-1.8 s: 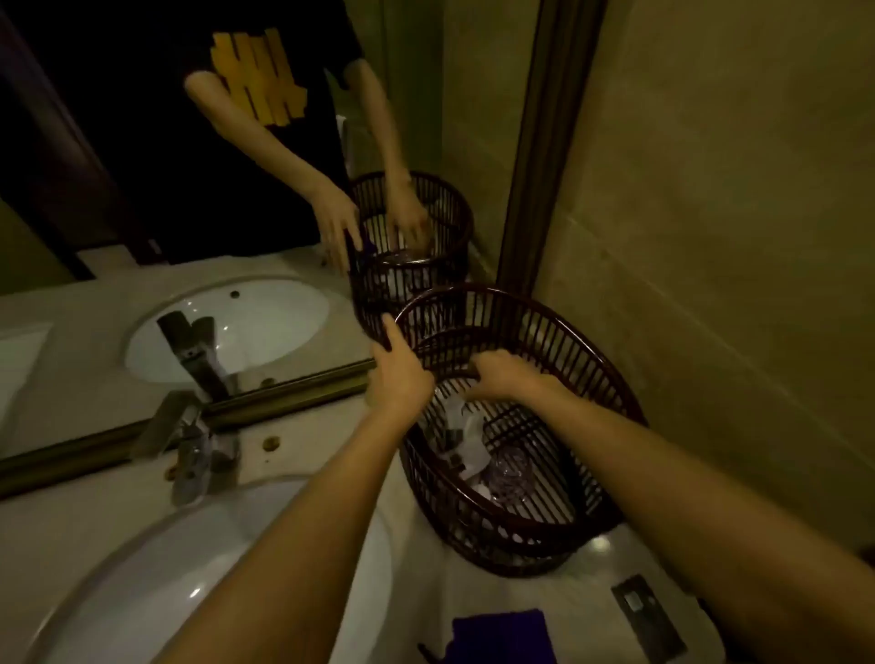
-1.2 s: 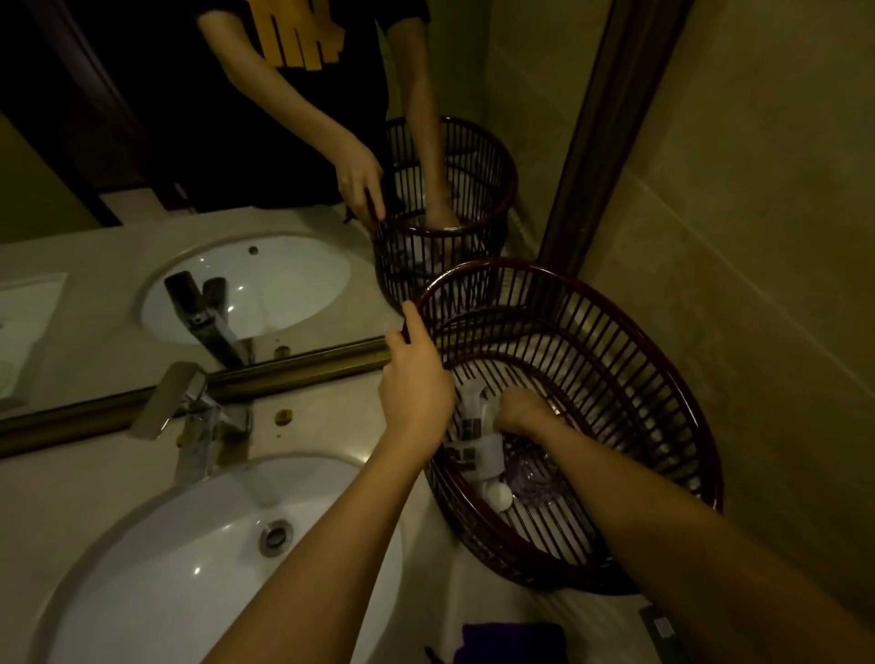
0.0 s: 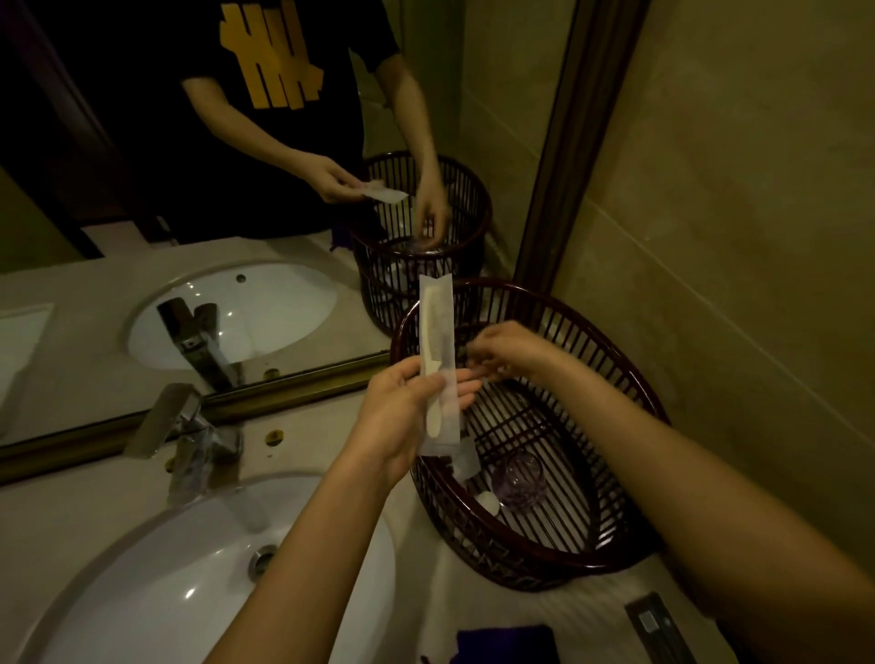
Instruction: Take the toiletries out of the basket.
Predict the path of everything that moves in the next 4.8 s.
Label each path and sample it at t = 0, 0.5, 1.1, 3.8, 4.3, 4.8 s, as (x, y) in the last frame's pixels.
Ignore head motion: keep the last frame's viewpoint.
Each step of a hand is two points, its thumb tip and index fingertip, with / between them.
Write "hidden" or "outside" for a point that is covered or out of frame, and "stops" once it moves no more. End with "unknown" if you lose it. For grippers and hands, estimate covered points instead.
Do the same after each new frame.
comb in a long white packet: (437, 364) (429, 383) stops
toothbrush in a long white packet: (465, 456) (477, 472) (509, 301) (430, 412) (424, 408) (423, 408)
small white sachet with a black label: (459, 455) (459, 455) (459, 455) (426, 373) stops
left hand: (443, 379)/(445, 357) (438, 396)/(422, 343) (416, 347)/(424, 352) (446, 384)/(444, 358) (444, 381)/(441, 349) (448, 374)/(444, 351)
right hand: (469, 347)/(469, 358) (463, 418)/(465, 410) (515, 278)/(507, 279) (473, 427)/(469, 411) unknown

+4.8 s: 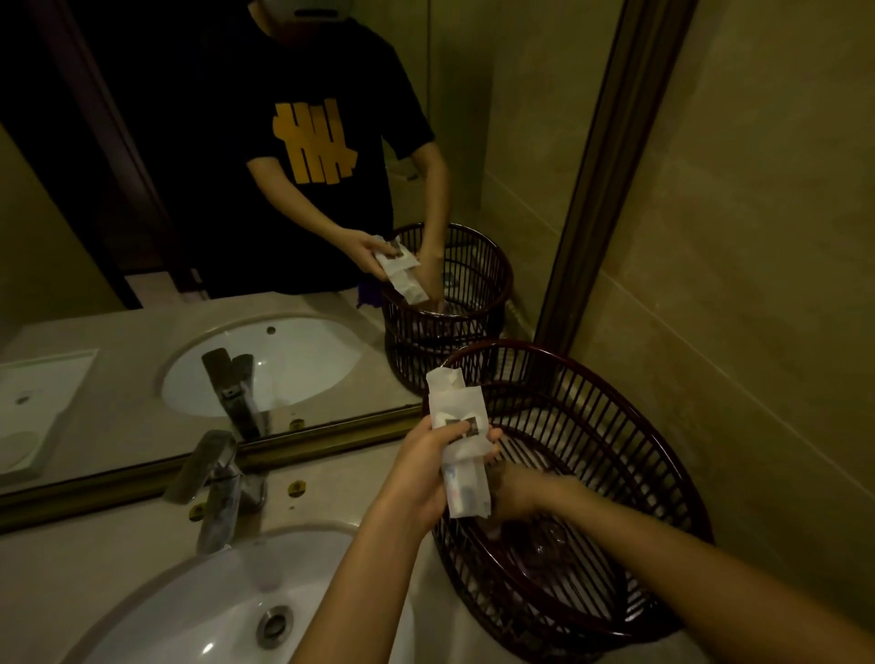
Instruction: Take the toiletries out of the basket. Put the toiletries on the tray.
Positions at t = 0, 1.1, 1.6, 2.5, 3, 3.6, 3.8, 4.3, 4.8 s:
comb in a long white packet: (457, 441) (457, 441) (457, 442) (213, 516) outside outside outside outside outside
toothbrush in a long white packet: (462, 463) (462, 461) (462, 463) (225, 540) outside outside outside outside outside
small white sachet with a black label: (461, 424) (471, 428) (471, 430) (229, 497) outside outside outside outside outside
small round white soap: hidden (454, 424) (454, 426) (207, 497) outside outside outside outside outside
purple translucent cup: (544, 544) (544, 544) (542, 541) (315, 473) outside outside outside outside outside
left hand: (479, 431)/(474, 408) (460, 425)/(470, 419) (462, 427)/(467, 417) (223, 497)/(244, 473) outside outside outside outside outside
right hand: (487, 530)/(477, 501) (504, 476)/(519, 460) (535, 557)/(530, 517) (322, 458)/(312, 425) outside outside outside outside outside

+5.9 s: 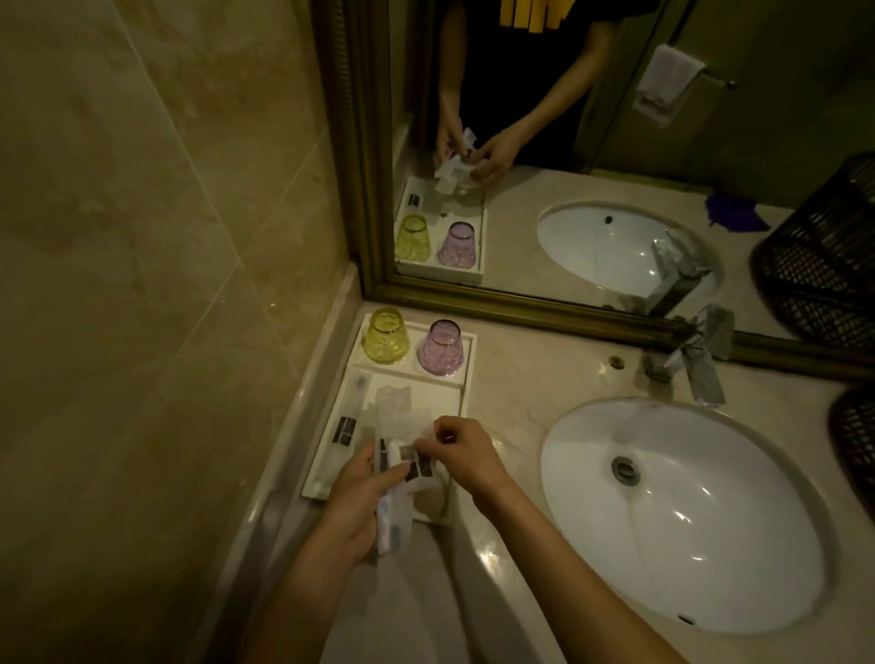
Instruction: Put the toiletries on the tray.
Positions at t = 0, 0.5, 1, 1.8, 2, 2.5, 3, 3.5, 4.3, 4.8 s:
comb in a long white packet: (394, 467) (369, 490) (386, 473) (432, 407) (395, 431) (390, 429) (390, 429) (390, 429) (390, 429) (391, 419)
toothbrush in a long white packet: (390, 482) (367, 492) (385, 473) (343, 495) (332, 505) (408, 476) (418, 440) (412, 433) stops
small white sachet with a black label: (417, 461) (442, 424) (436, 418) (434, 434) (434, 434) (434, 434) (434, 434) (434, 434) hidden hidden
left hand: (410, 467)/(403, 441) (387, 502)/(375, 472) (391, 477)/(393, 457) (353, 500)/(360, 476) (343, 507)/(350, 482) (417, 482)/(429, 461) (413, 480)/(423, 474) (385, 490)/(391, 471) (390, 464)/(382, 444) (379, 464)/(385, 449)
right hand: (417, 440)/(428, 453) (451, 408)/(456, 411) (428, 415)/(430, 417) (425, 383)/(423, 398) (397, 408)/(397, 426) (409, 424)/(416, 430) (422, 396)/(430, 405) (436, 390)/(436, 384) (405, 430)/(401, 417) (413, 393)/(416, 392)

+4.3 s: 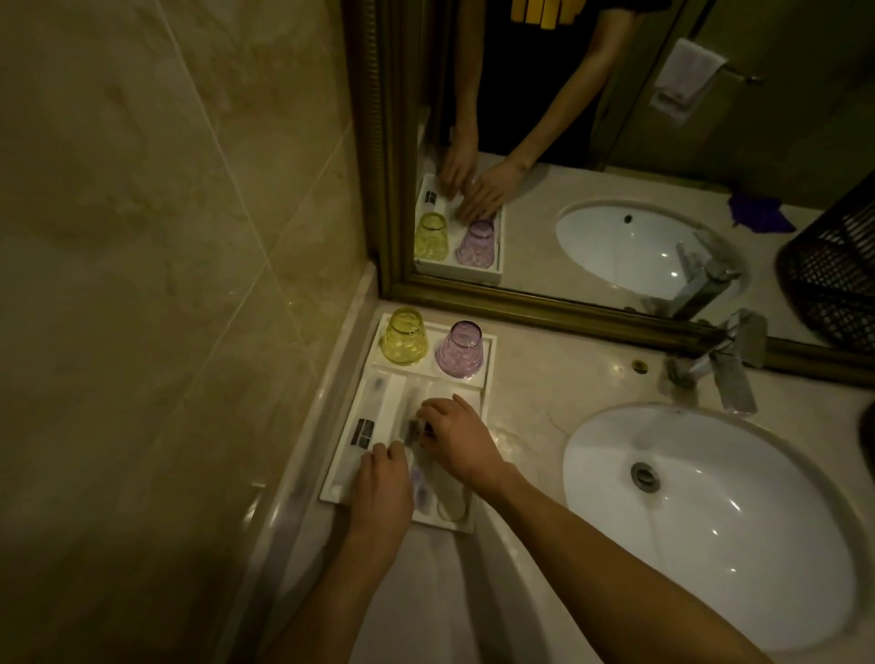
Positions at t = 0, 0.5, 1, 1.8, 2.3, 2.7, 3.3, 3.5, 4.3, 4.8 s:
left hand: (410, 469)/(401, 448) (399, 469)/(405, 454) (393, 487)/(393, 480) (420, 539)/(412, 503) (424, 543)/(421, 502) (428, 531)/(432, 490) (430, 506)/(427, 468) (425, 507)/(423, 471) (418, 500)/(419, 463) (421, 501)/(419, 461)
right hand: (424, 434)/(420, 420) (433, 397)/(436, 395) (411, 401)/(418, 410) (439, 426)/(418, 413) (456, 450)/(434, 430) (477, 435)/(460, 402) (468, 424)/(466, 406) (466, 425)/(468, 405) (461, 462)/(458, 435) (445, 467)/(461, 420)

